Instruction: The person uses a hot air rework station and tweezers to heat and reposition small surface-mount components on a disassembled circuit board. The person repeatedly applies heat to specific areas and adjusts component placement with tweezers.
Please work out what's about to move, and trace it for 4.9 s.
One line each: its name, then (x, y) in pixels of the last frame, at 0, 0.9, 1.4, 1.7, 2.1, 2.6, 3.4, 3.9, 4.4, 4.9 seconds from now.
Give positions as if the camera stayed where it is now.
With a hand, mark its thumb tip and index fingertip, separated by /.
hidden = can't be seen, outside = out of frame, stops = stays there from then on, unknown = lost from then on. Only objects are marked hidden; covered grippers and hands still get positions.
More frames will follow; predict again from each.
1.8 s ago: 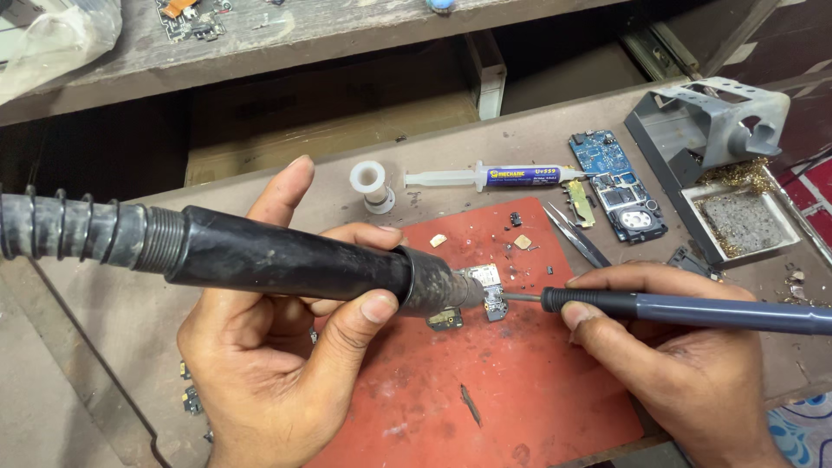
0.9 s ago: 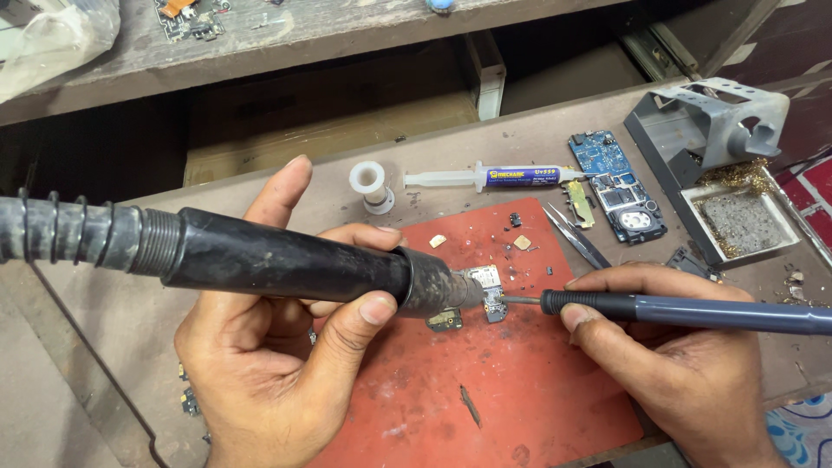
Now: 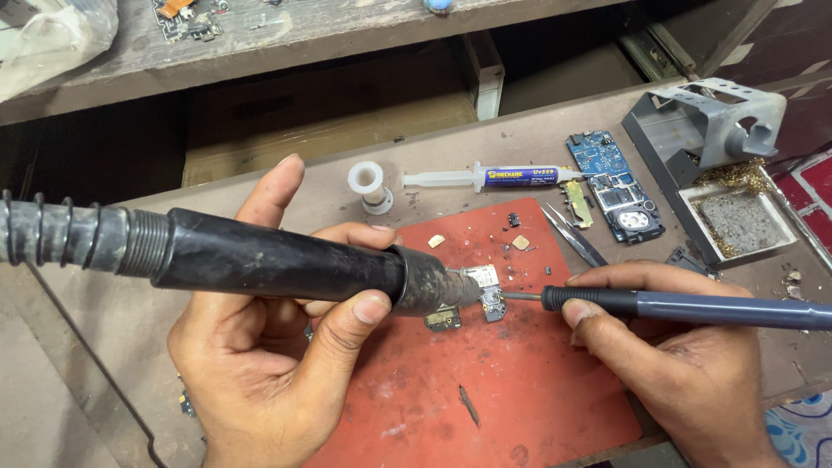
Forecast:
left hand: (383, 289)/(289, 173) (381, 289)/(288, 179) (381, 289)/(291, 176) (378, 291)/(296, 190) (380, 287)/(290, 172) (377, 295)/(290, 186) (376, 288)/(300, 193) (372, 290)/(301, 197) (377, 284)/(297, 181) (374, 286)/(294, 181)

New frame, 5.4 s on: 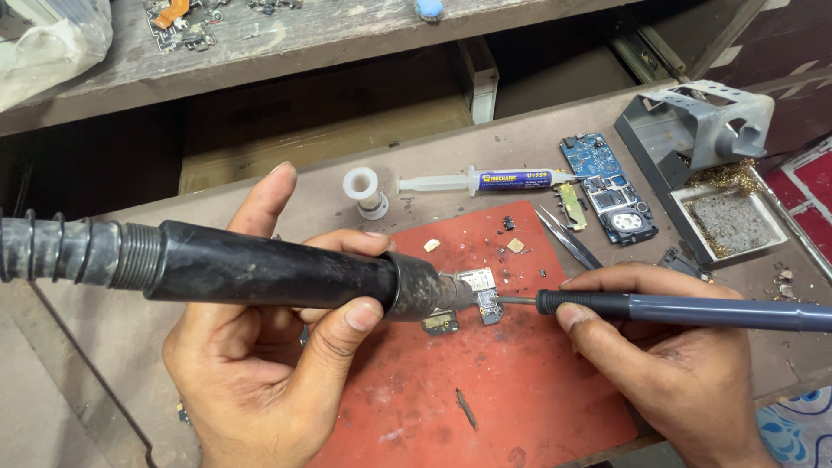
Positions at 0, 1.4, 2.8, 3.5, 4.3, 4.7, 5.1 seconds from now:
left hand: (366, 297)/(287, 202) (369, 301)/(293, 204) (372, 297)/(302, 198) (370, 296)/(295, 198) (373, 295)/(288, 184) (368, 292)/(294, 195) (374, 293)/(298, 189)

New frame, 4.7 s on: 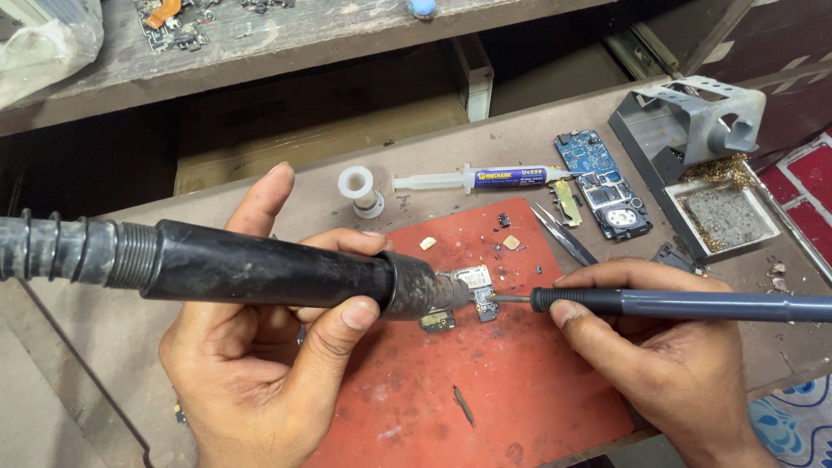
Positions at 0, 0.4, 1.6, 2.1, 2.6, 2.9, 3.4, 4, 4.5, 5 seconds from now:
left hand: (365, 291)/(289, 194) (371, 291)/(293, 188) (364, 293)/(283, 192) (366, 291)/(288, 190) (371, 291)/(281, 188) stops

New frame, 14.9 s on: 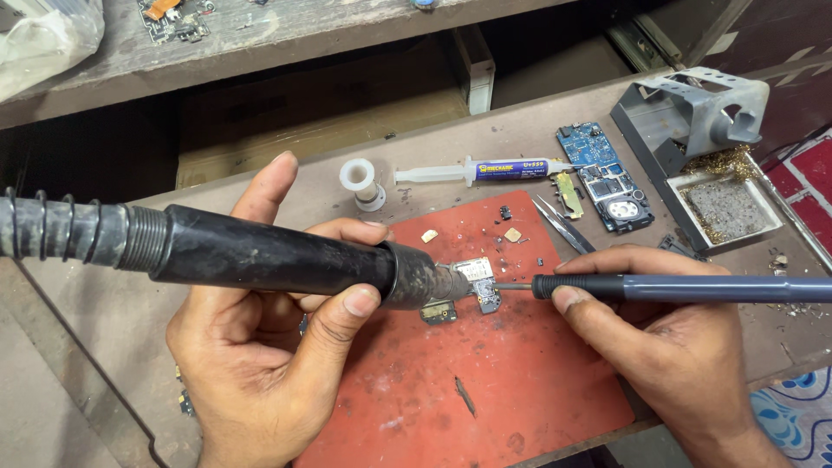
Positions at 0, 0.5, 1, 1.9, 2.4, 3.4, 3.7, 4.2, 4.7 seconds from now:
left hand: (371, 278)/(280, 167) (372, 281)/(281, 169) (370, 280)/(281, 172) (372, 281)/(281, 167) (369, 283)/(280, 173) (370, 282)/(280, 172) (370, 285)/(280, 173) (376, 290)/(296, 180) (377, 286)/(293, 175)

